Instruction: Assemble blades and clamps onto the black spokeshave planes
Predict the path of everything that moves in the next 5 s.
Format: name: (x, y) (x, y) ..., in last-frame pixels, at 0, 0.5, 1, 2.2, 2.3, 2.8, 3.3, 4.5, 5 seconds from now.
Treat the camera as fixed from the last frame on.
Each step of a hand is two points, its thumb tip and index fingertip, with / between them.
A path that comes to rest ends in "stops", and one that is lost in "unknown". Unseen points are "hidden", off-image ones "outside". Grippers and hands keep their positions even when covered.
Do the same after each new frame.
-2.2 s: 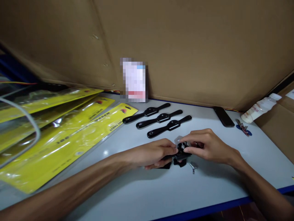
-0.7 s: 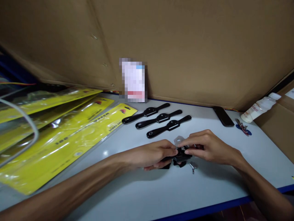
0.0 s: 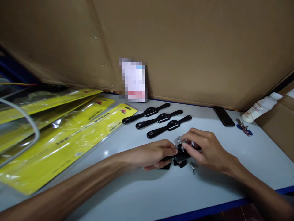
left hand: (183, 154)/(169, 160) (184, 149)/(171, 157) (184, 148)/(179, 162) (183, 149)/(179, 162) (183, 150)/(180, 162) (184, 151)/(170, 159) (182, 150)/(173, 158) (184, 151)/(171, 158) (183, 151)/(176, 161)
right hand: (184, 145)/(182, 147) (185, 149)/(180, 141) (182, 159)/(181, 149) (186, 146)/(182, 150) (188, 144)/(180, 147) (184, 146)/(177, 148) (181, 147)/(182, 151) (182, 145)/(178, 150) (185, 146)/(180, 154)

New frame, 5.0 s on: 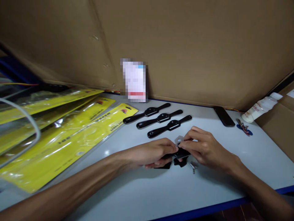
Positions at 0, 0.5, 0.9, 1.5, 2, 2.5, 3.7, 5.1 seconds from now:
right hand: (185, 146)/(181, 154) (183, 142)/(181, 150) (186, 141)/(187, 149) (187, 145)/(180, 150) (183, 144)/(180, 148) (183, 145)/(183, 149) (183, 143)/(183, 145) (182, 146)/(181, 148)

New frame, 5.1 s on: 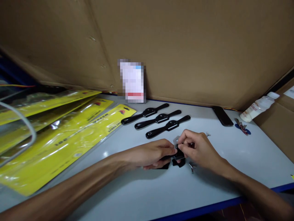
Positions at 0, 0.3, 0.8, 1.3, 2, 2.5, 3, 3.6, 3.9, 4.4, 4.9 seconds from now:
black spokeshave plane: (180, 153) (181, 152) (179, 154) (180, 153) (180, 154) (181, 158) (181, 158) (181, 161) (182, 161) (180, 155) (179, 154)
silver wing screw: (179, 145) (181, 147) (180, 147) (179, 147) (179, 147) (181, 153) (180, 152) (181, 156) (181, 156) (181, 150) (181, 148)
left hand: (181, 152)/(176, 163) (181, 151)/(178, 164) (181, 152)/(173, 164) (181, 152)/(176, 165) (181, 152)/(176, 165) (182, 158)/(175, 167) (181, 157)/(174, 165) (180, 164)/(171, 166) (183, 162)/(168, 171) (182, 154)/(171, 164) (182, 152)/(169, 162)
right hand: (180, 146)/(180, 148) (182, 148)/(177, 143) (178, 145)/(185, 154) (179, 148)/(174, 148) (182, 148)/(178, 152) (182, 153)/(187, 155) (179, 152)/(181, 155) (180, 166)/(178, 160) (184, 152)/(188, 154) (181, 154)/(185, 151) (184, 148)/(179, 152)

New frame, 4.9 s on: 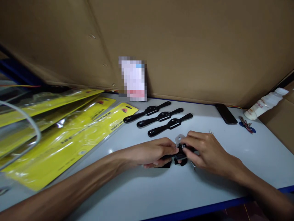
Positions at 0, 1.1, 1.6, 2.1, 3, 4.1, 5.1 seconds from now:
right hand: (186, 147)/(181, 150) (187, 147)/(182, 149) (185, 146)/(184, 148) (186, 146)/(181, 150) (188, 143)/(182, 149) (187, 142)/(180, 142) (182, 144)/(187, 150)

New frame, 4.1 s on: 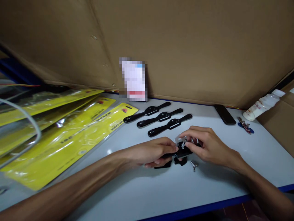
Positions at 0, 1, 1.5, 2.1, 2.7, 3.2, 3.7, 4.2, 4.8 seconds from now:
right hand: (186, 142)/(180, 142) (182, 144)/(187, 150) (181, 147)/(189, 149) (192, 146)/(181, 152) (191, 143)/(180, 147) (186, 143)/(185, 151) (182, 142)/(179, 148) (184, 145)/(190, 155) (187, 143)/(187, 153)

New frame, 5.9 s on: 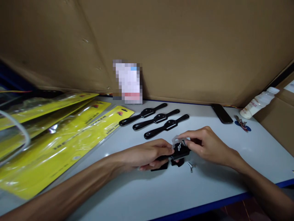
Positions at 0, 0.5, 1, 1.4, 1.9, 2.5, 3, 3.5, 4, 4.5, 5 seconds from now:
black spokeshave plane: (180, 150) (182, 150) (201, 114) (198, 117) stops
silver wing screw: (180, 146) (181, 145) (201, 111) (198, 115) stops
black spokeshave plane: (170, 125) (170, 125) (170, 125) (169, 125) (166, 129) (170, 124) (170, 129) (174, 134) (176, 136) (169, 129) (171, 130)
slotted steel blade: (182, 143) (182, 143) (182, 143) (182, 143) (182, 143) (185, 142) (187, 138) (179, 139) (176, 135) (168, 128) (170, 129)
left hand: (179, 152)/(169, 163) (181, 151)/(171, 158) (163, 125)/(161, 125) (162, 130)/(162, 127) (153, 136)/(158, 132) (172, 131)/(166, 134) (173, 129)/(164, 136) (175, 131)/(167, 145) (180, 135)/(173, 147) (171, 130)/(164, 139) (171, 130)/(164, 141)
right hand: (188, 142)/(178, 143) (187, 138)/(197, 148) (207, 110)/(208, 119) (205, 116)/(205, 119) (200, 122)/(202, 127) (187, 150)/(189, 141) (183, 131)/(188, 135) (177, 140)/(186, 142) (178, 139)/(179, 144) (189, 130)/(186, 135) (184, 159)/(179, 153)

